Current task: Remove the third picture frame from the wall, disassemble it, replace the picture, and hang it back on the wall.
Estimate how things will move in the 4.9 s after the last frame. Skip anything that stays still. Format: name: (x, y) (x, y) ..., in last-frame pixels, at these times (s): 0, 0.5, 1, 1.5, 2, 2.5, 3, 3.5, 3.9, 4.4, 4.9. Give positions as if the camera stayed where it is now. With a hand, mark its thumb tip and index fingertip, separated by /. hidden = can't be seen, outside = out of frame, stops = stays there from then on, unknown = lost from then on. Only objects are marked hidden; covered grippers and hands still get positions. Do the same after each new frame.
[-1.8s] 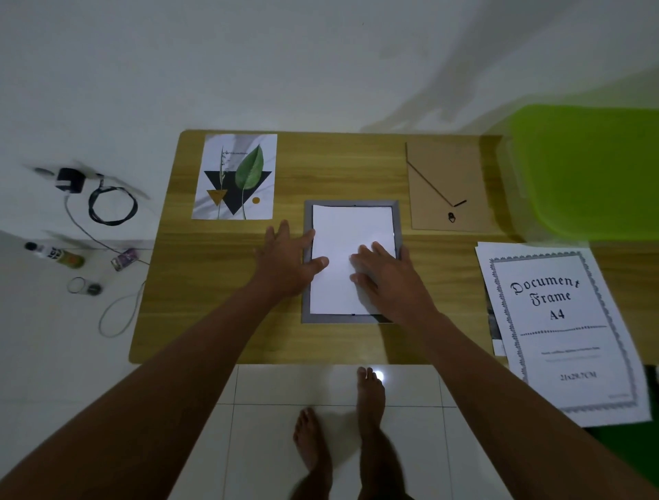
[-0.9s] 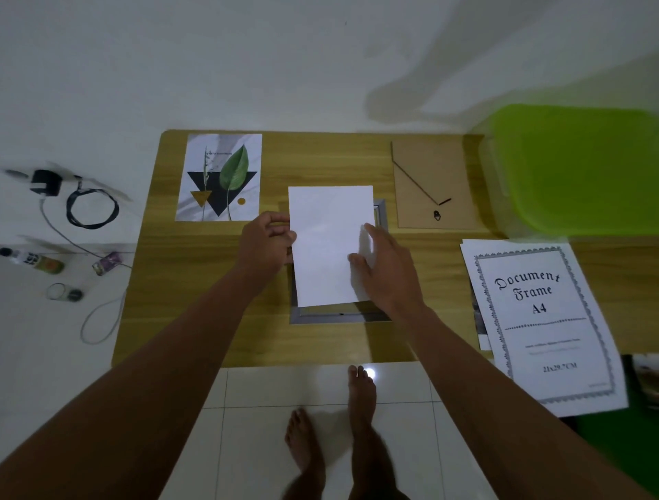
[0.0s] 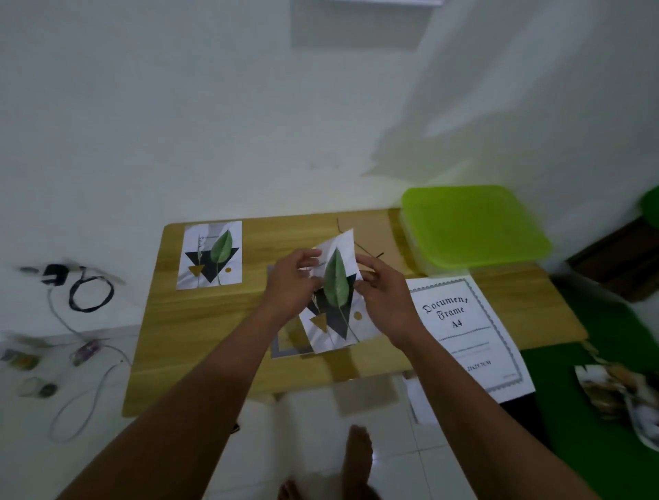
leaf and triangle art print: (334, 293) (407, 319) (437, 343) (433, 339) (435, 335) (466, 329) stops
leaf and triangle art print: (210, 255) (210, 255) (210, 255) (210, 255) (210, 255) (210, 255) (213, 254) (212, 253) (213, 251) (209, 248) (254, 262)
left hand: (323, 283)/(321, 258) (398, 315)/(385, 283) (444, 332)/(426, 304) (440, 323)/(428, 291) (440, 317)/(426, 293) (326, 279)/(305, 264) (196, 269)/(185, 256) (188, 264)/(184, 258) (194, 256)/(178, 242) (183, 254)/(189, 243) (224, 264)/(229, 244)
right hand: (362, 288)/(351, 260) (466, 320)/(466, 290) (482, 326)/(485, 306) (476, 330)/(473, 313) (471, 317)/(473, 296) (372, 281)/(374, 257) (234, 272)/(239, 254) (223, 265)/(226, 250) (227, 267)/(229, 252) (225, 250)/(233, 233) (265, 259)/(265, 258)

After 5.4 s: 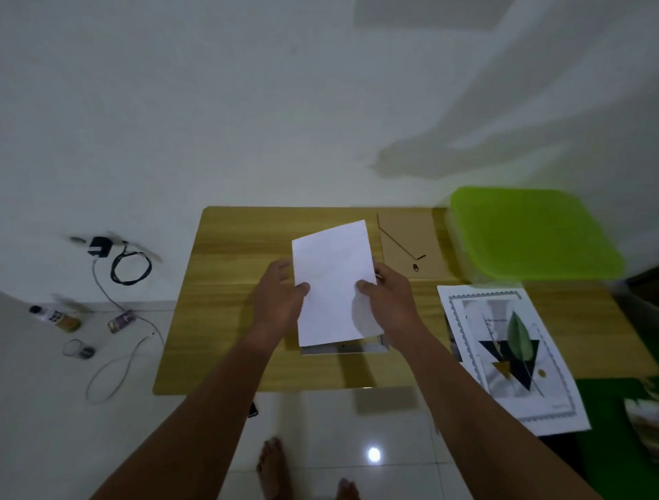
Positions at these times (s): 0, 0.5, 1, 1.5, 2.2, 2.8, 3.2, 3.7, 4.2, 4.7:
leaf and triangle art print: (336, 283) (350, 314) (347, 299) (346, 292) (348, 286) (355, 270) (355, 270) (355, 270) (355, 270) hidden
brown backing board with stand: (411, 245) (411, 245) (411, 245) (411, 245) (411, 245) (411, 245) (409, 243) (404, 232) (348, 308) (344, 301)
left hand: (305, 285)/(294, 262) (318, 318)/(315, 299) (318, 307)/(311, 287) (325, 327)/(315, 293) (328, 324)/(319, 285) (309, 309)/(305, 283) (307, 310)/(304, 282) (308, 310)/(304, 284) (307, 317)/(302, 283) (305, 317)/(302, 283)
right hand: (364, 282)/(356, 267) (376, 316)/(377, 295) (361, 302)/(372, 279) (351, 314)/(357, 293) (352, 313)/(360, 287) (397, 254)/(410, 244) (402, 243)/(410, 245) (398, 229)/(410, 231) (341, 304)/(354, 305) (337, 301)/(350, 301)

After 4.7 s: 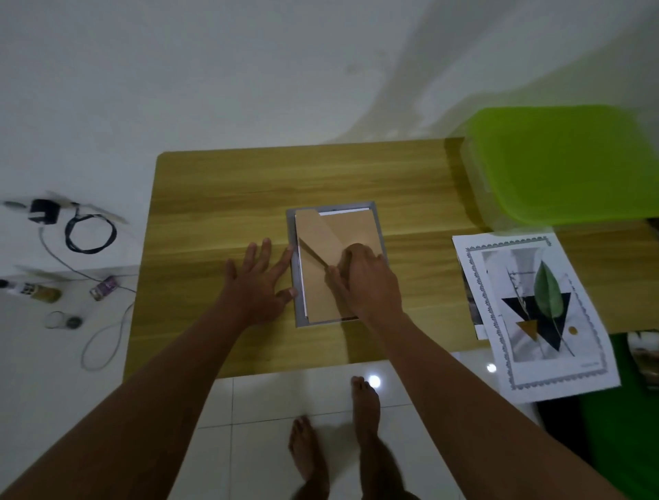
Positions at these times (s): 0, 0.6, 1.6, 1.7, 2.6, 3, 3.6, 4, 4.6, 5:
brown backing board with stand: (343, 265) (339, 263) (337, 262) (337, 262) (339, 261) (339, 259) (338, 252) (340, 254) stops
right hand: (334, 266)/(350, 264) (327, 264)/(346, 254) (334, 292)/(336, 250) (334, 284)/(334, 249) (343, 303)/(350, 267) (326, 266)/(347, 248) (325, 255)/(346, 242) (330, 258)/(347, 244) (330, 262)/(348, 248) (332, 265)/(338, 251)

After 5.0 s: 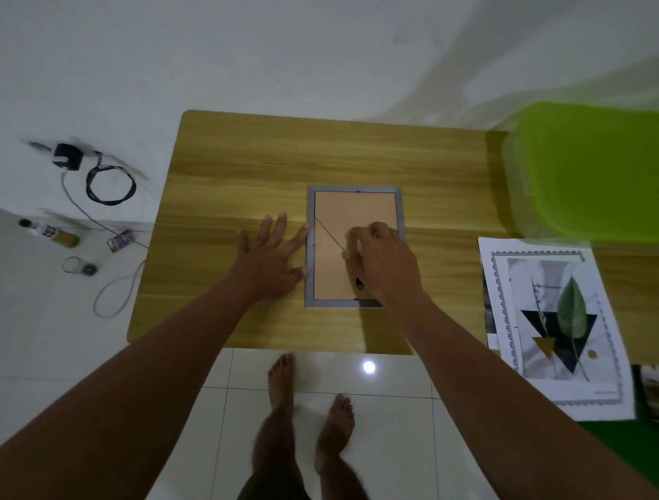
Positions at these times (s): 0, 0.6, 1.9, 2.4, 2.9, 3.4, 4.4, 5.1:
left hand: (310, 266)/(307, 222) (318, 272)/(310, 213) (319, 275)/(310, 207) (318, 276)/(309, 206) (318, 275)/(309, 207) (317, 275)/(308, 206) (319, 276)/(313, 208) (320, 279)/(315, 208)
right hand: (348, 250)/(356, 237) (368, 245)/(376, 225) (349, 228)/(359, 189) (350, 226)/(360, 190) (310, 233)/(357, 199) (315, 237)/(359, 196) (352, 294)/(359, 242) (362, 269)/(406, 233)

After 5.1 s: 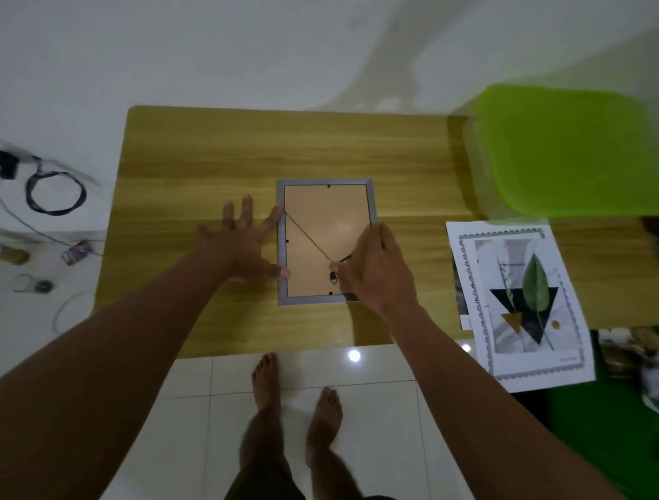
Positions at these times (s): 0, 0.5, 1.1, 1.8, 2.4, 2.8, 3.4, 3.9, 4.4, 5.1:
small gray-white picture frame: (328, 240) (328, 240) (328, 240) (328, 238) (334, 235) (333, 211) (391, 180) (482, 115) hidden hidden
brown backing board with stand: (328, 240) (327, 241) (328, 239) (328, 238) (334, 235) (333, 211) hidden hidden hidden hidden
left hand: (291, 277)/(281, 203) (291, 276)/(281, 204) (289, 273)/(271, 204) (283, 247)/(273, 211) (286, 247)/(279, 224) (293, 215)/(292, 178) (415, 244)/(452, 133) (299, 132)/outside unknown
right hand: (334, 263)/(375, 223) (334, 263)/(371, 228) (333, 261)/(366, 238) (359, 265)/(372, 250) (367, 251)/(387, 210) (371, 238)/(388, 194) (370, 94)/(338, 98) unknown

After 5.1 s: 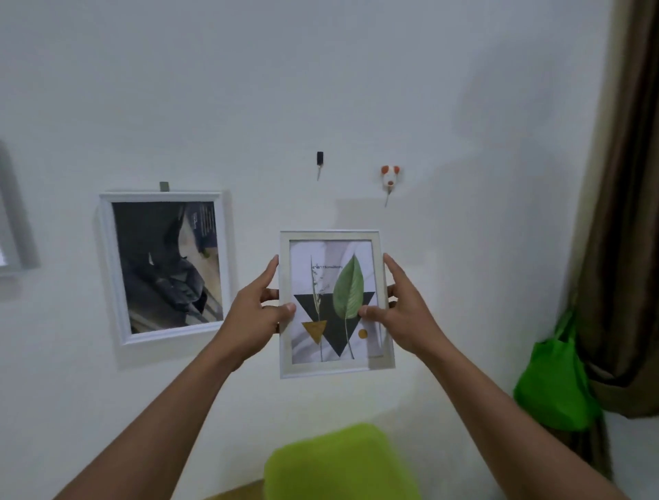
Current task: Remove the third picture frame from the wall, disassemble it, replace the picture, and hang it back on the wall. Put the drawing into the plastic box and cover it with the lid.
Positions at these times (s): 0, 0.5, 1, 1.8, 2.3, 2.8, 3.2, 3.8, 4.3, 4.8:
small gray-white picture frame: (335, 302) (324, 247) (306, 219) (303, 219) (299, 220) (298, 220) (295, 220) (292, 216) (292, 216) hidden
left hand: (293, 302)/(278, 251) (306, 238)/(296, 195) (293, 207)/(281, 168) (297, 210)/(282, 172) (304, 213)/(280, 173) (305, 212)/(283, 172) (307, 211)/(283, 172) (313, 259)/(291, 231) (304, 439)/(285, 413) outside/(267, 481)
right hand: (360, 308)/(383, 251) (355, 243)/(377, 195) (337, 211)/(358, 168) (339, 210)/(361, 170) (343, 209)/(359, 178) (345, 211)/(359, 179) (345, 209)/(362, 179) (357, 257)/(366, 234) (365, 416)/(365, 390) (385, 486)/(392, 445)

